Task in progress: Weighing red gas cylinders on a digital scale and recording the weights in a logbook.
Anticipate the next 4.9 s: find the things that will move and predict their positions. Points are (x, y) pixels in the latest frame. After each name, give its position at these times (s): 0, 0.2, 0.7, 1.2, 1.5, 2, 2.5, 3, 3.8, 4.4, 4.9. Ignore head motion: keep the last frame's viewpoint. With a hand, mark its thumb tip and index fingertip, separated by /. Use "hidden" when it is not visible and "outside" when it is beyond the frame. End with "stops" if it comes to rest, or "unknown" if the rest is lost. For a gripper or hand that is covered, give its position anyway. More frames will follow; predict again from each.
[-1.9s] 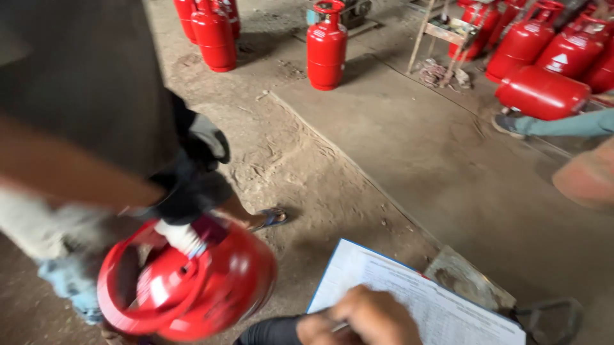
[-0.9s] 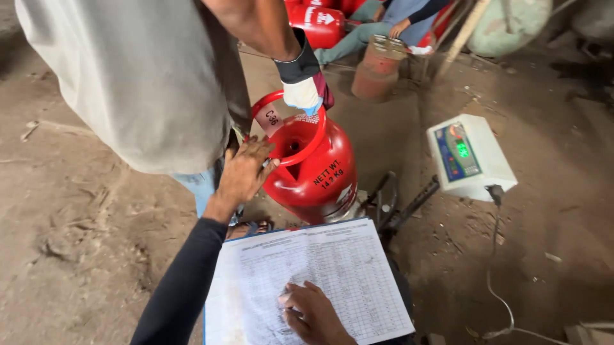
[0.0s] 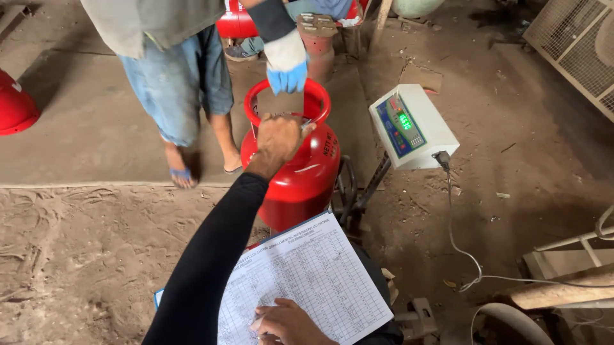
black pen: (307, 124) (301, 121) (276, 200) (252, 275) (258, 289) (269, 286) (270, 282) (274, 335) (291, 314) stops
small white chalk piece: (256, 324) (257, 323) hidden hidden hidden (321, 151) (319, 170) (301, 216) (264, 310) hidden hidden
red gas cylinder: (291, 168) (294, 168) (186, 60) stops
left hand: (315, 125)/(295, 128) (311, 123)/(297, 129) (258, 125)/(269, 122) (267, 264)/(278, 268) (272, 272)/(278, 277) (280, 279)/(286, 280) (281, 272)/(288, 276) (264, 309)/(293, 301) (270, 334)/(262, 319) stops
right hand: (261, 335)/(260, 329) (262, 337)/(259, 332) outside (290, 301)/(287, 305) (324, 207)/(320, 201) (322, 151)/(323, 150) (323, 172)/(324, 173) outside/(269, 334) (277, 307)/(277, 310) (282, 302)/(281, 307) (281, 302)/(283, 308)

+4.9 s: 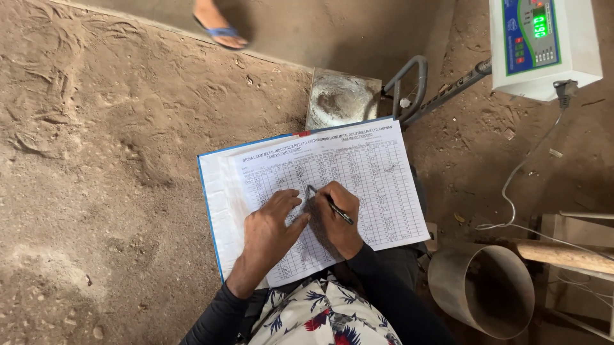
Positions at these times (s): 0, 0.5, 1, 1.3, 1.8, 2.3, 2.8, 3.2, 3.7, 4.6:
black pen: (332, 205) (323, 210) (303, 178) (300, 149) (279, 136) (304, 124) (317, 129) stops
left hand: (306, 217)/(297, 204) (297, 195)/(304, 186) (307, 152)/(324, 146) (313, 150)/(322, 151) (293, 135)/(304, 146) (316, 118)/(319, 129) (331, 124)/(337, 133) (334, 126)/(339, 135) (333, 125)/(336, 135) (332, 126)/(333, 136)
right hand: (321, 192)/(321, 199) (314, 200)/(315, 193) (326, 172)/(326, 160) (338, 128)/(334, 128) (326, 133)/(324, 133) (340, 126)/(334, 128) stops

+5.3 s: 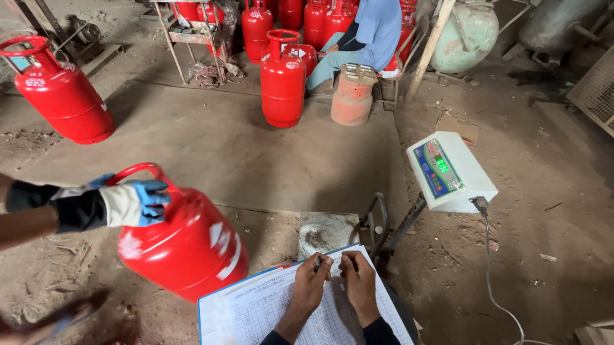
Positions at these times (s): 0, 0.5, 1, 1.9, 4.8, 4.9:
black pen: (318, 264) (324, 265) (324, 265) (324, 266) (335, 272) (334, 273)
left hand: (329, 259)/(330, 270) (338, 259)/(339, 269) (338, 260)/(338, 270) (338, 261)/(339, 270) (346, 273)/(341, 272) (345, 272)/(341, 273)
right hand: (343, 257)/(340, 258) (353, 265)/(350, 267) (351, 264)/(348, 267) (351, 264)/(348, 267) (363, 266)/(363, 265) (362, 266)/(360, 266)

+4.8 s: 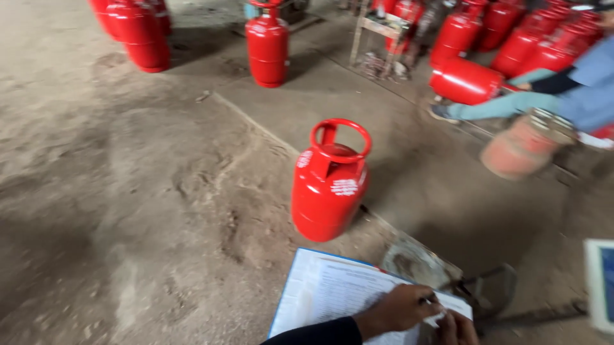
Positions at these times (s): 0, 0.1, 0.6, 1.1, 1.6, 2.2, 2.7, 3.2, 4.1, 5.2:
right hand: (450, 314)/(447, 313) (450, 314)/(447, 312) (444, 308)/(440, 307) (457, 313)/(453, 314) (447, 309)/(443, 310) (446, 305)/(442, 306) (442, 306)/(438, 306) stops

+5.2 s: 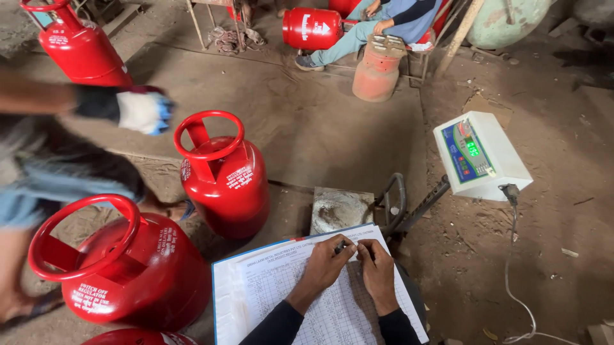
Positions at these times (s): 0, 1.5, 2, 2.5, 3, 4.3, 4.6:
black pen: (340, 247) (317, 225) (335, 179) (353, 135) (351, 137) (308, 269) (313, 264)
red gas cylinder: (224, 182) (224, 182) (321, 165) (353, 176) (362, 177) (365, 160) (365, 160)
left hand: (353, 246)/(352, 251) (330, 221)/(339, 232) (304, 120)/(298, 115) (363, 136)/(356, 137) (361, 137)/(356, 132) (321, 260)/(328, 266) (326, 258)/(333, 265)
right hand: (359, 244)/(356, 246) (358, 249)/(357, 249) (358, 248)/(355, 254) (361, 254)/(359, 257) (361, 251)/(358, 248) (393, 168)/(394, 166) (388, 171)/(389, 170)

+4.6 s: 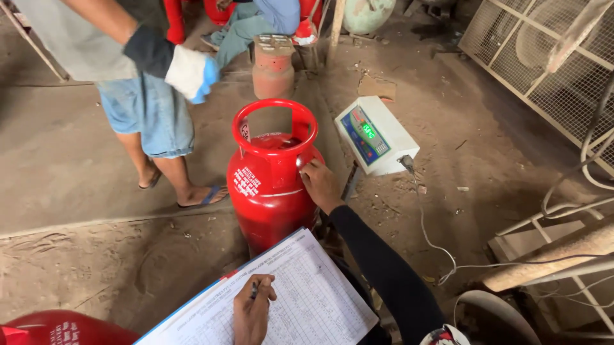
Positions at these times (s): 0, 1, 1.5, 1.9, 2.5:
black pen: (253, 290) outside (359, 309) (351, 311) (360, 321)
small white chalk piece: (301, 171) (279, 252) (265, 305) (265, 310) (263, 312)
left hand: (266, 279)/(274, 283) (277, 325)/(308, 323) (282, 305)/(272, 294) stops
right hand: (304, 172)/(305, 171) outside/(309, 344) (347, 301)/(345, 292) (336, 303)/(338, 303) (344, 310)/(348, 313)

